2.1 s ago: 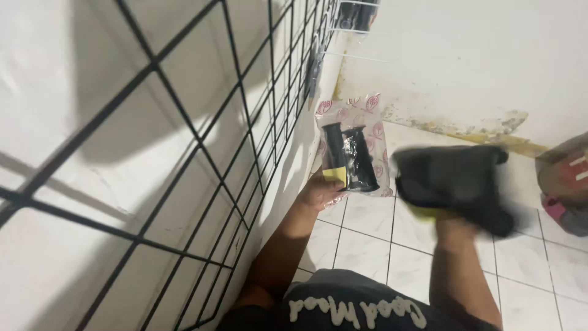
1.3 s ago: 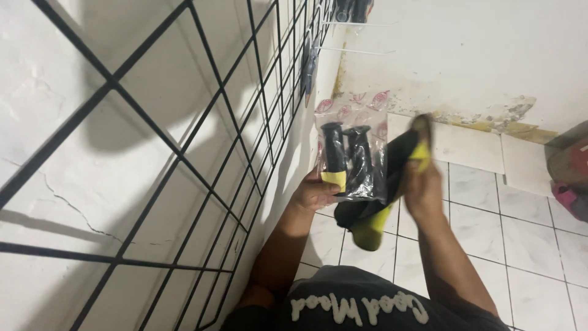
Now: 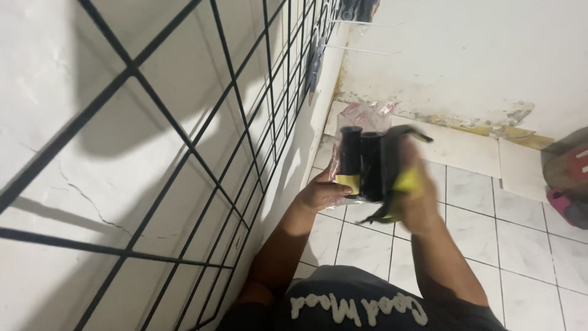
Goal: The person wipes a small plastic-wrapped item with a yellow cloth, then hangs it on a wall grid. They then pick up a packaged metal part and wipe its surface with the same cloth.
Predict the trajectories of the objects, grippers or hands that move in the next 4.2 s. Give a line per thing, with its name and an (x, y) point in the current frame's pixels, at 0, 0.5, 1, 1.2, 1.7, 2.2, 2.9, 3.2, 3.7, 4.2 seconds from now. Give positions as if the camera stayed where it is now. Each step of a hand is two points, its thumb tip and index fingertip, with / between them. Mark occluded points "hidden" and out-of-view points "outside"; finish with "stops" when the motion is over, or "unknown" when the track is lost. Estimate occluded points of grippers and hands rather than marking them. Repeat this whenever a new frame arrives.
clear plastic bag of black handlebar grips: (360, 156) (350, 142) (352, 151) (357, 128) (349, 149) (357, 156) (361, 149) (359, 149) (361, 149) (357, 149)
yellow and grey cloth: (397, 175) (364, 190) (420, 170) (362, 161) (375, 194) (385, 170) (396, 168) (386, 163) stops
left hand: (351, 194)/(354, 145) (333, 185)/(339, 161) (334, 164)/(346, 157) (330, 165)/(345, 162) (319, 153)/(342, 147) (328, 160)/(350, 151) (357, 162)/(349, 140) (357, 163)/(349, 139) (356, 166)/(348, 136) (349, 164)/(344, 144)
right hand: (393, 192)/(380, 152) (367, 199)/(358, 172) (435, 162)/(425, 156) (337, 192)/(334, 159) (404, 170)/(392, 169) (385, 160)/(424, 122) (419, 134)/(409, 136) (403, 138)/(407, 122) (421, 127)/(409, 130) (409, 125)/(405, 128)

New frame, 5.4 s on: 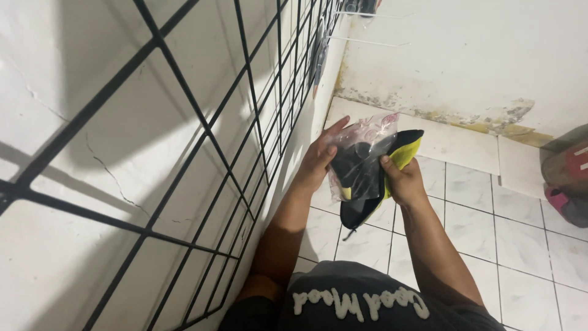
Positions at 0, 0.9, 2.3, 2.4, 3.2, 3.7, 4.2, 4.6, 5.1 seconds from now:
clear plastic bag of black handlebar grips: (356, 158) (366, 122) (349, 154) (348, 154) (347, 156) (342, 153) (352, 169) (359, 171) (344, 155)
yellow and grey cloth: (386, 175) (379, 161) (371, 185) (366, 183) (383, 165) (356, 206) (396, 186) (382, 189) (368, 174)
left hand: (337, 150)/(349, 120) (347, 128)/(362, 130) (333, 126)/(349, 122) (333, 126)/(351, 120) (330, 122)/(346, 115) (321, 123)/(337, 114) (336, 129)/(352, 127) (334, 128)/(339, 119) (339, 136)/(360, 141)
right hand: (377, 157)/(379, 154) (354, 175)/(347, 149) (363, 179)/(365, 150) (354, 184)/(356, 155) (373, 188)/(378, 160) (373, 211)/(366, 192) (388, 168)/(393, 160) (377, 162)/(384, 161) (357, 159)/(361, 159)

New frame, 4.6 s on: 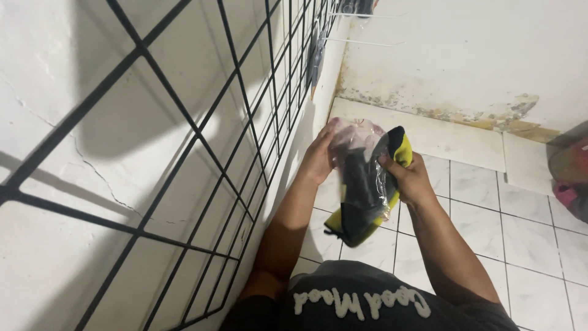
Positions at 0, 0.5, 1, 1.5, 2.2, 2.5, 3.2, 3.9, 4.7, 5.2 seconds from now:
clear plastic bag of black handlebar grips: (358, 170) (343, 155) (337, 147) (332, 138) (337, 110) (331, 132) (334, 143) (332, 131) stops
yellow and grey cloth: (381, 188) (367, 173) (376, 178) (336, 177) (339, 172) (332, 171) (336, 197) (333, 174) (344, 162) (334, 175)
left hand: (332, 127)/(338, 119) (338, 135)/(359, 140) (360, 156)/(366, 140) (324, 138)/(349, 128) (321, 131)/(354, 119) (314, 127)/(348, 115) (314, 133)/(348, 123) (315, 134)/(357, 124) (314, 131)/(364, 127) (315, 134)/(357, 123)
right hand: (376, 161)/(383, 160) (356, 159)/(360, 158) (395, 186)/(387, 149) (330, 200)/(323, 177) (315, 199)/(319, 147) (322, 202)/(314, 170) (342, 216)/(333, 207) (318, 204)/(313, 172) (325, 178)/(329, 138) (327, 199)/(317, 182)

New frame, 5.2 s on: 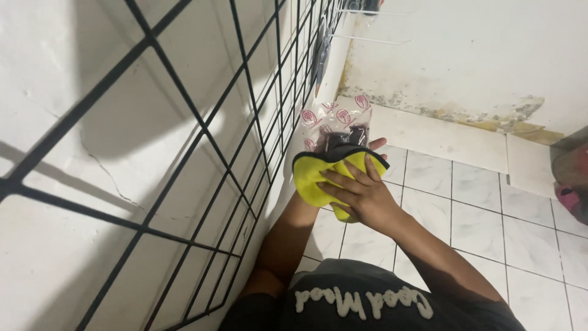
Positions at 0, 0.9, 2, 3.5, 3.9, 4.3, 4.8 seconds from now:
clear plastic bag of black handlebar grips: (338, 136) hidden (348, 114) (336, 144) (334, 148) (333, 155) (347, 174)
yellow and grey cloth: (336, 178) (346, 172) (348, 174) (338, 194) (351, 196) (418, 178) (394, 189)
left hand: (318, 137)/(361, 126) (320, 135)/(363, 120) (332, 139)/(362, 123) (327, 139)/(358, 133) (322, 131)/(368, 123) (312, 149)/(357, 128) (339, 148)/(362, 149)
right hand: (329, 203)/(320, 186) (331, 171)/(344, 137) (335, 187)/(338, 149) (346, 203)/(338, 190) (365, 199)/(358, 192) (421, 168)/(425, 146) (379, 145)/(379, 146)

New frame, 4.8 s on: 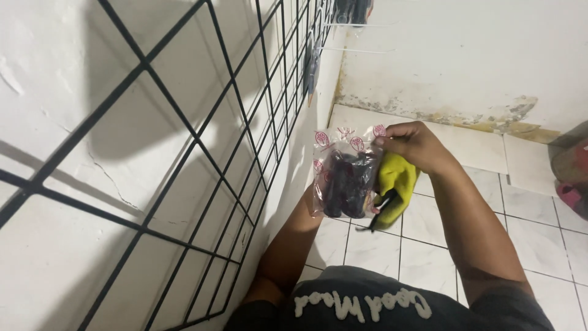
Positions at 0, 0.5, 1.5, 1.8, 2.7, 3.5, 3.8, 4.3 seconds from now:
clear plastic bag of black handlebar grips: (346, 175) (378, 137) (353, 162) (344, 159) (349, 157) (357, 163) (366, 168) (376, 165)
yellow and grey cloth: (393, 188) (406, 172) (394, 185) (382, 208) (376, 213) (401, 182) (408, 193) (419, 182)
left hand: (337, 149)/(360, 149) (333, 152)/(343, 138) (337, 141)/(337, 141) (326, 132)/(327, 134) (320, 129)/(323, 130) (336, 144)/(335, 142) (337, 149)/(341, 145) (348, 148)/(348, 147)
right hand: (377, 145)/(378, 146) (412, 119)/(414, 123) (387, 152)/(390, 147) (371, 191)/(370, 173) (373, 194)/(372, 187) (392, 153)/(395, 146) (400, 152)/(404, 147) (410, 150)/(413, 146)

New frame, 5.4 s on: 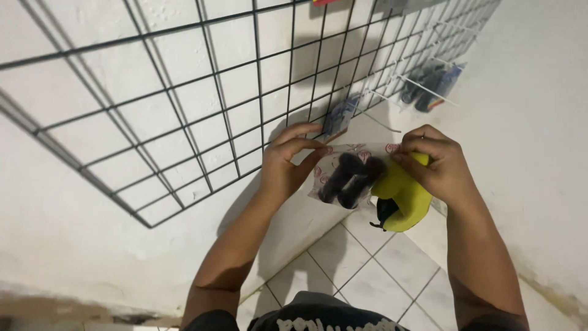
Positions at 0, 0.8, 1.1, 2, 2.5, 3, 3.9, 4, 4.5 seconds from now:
clear plastic bag of black handlebar grips: (349, 175) (271, 119) (237, 66) (329, 93) (397, 85) (436, 87) (476, 52) (488, 50) (524, 11)
yellow and grey cloth: (401, 193) (344, 130) (325, 89) (393, 122) (454, 115) (487, 106) (517, 57) (524, 54) (550, 36)
left hand: (326, 148)/(326, 146) (229, 72)/(217, 77) outside/(165, 0) (303, 47)/(298, 47) (378, 41)/(373, 39) (421, 52)/(416, 47) (470, 18)/(464, 16) (487, 13)/(479, 12) outside
right hand: (394, 158)/(397, 155) (323, 69)/(325, 62) (299, 4)/outside (382, 57)/(386, 49) (445, 58)/(448, 53) (479, 61)/(479, 58) (510, 20)/(510, 22) (519, 14)/(517, 16) outside

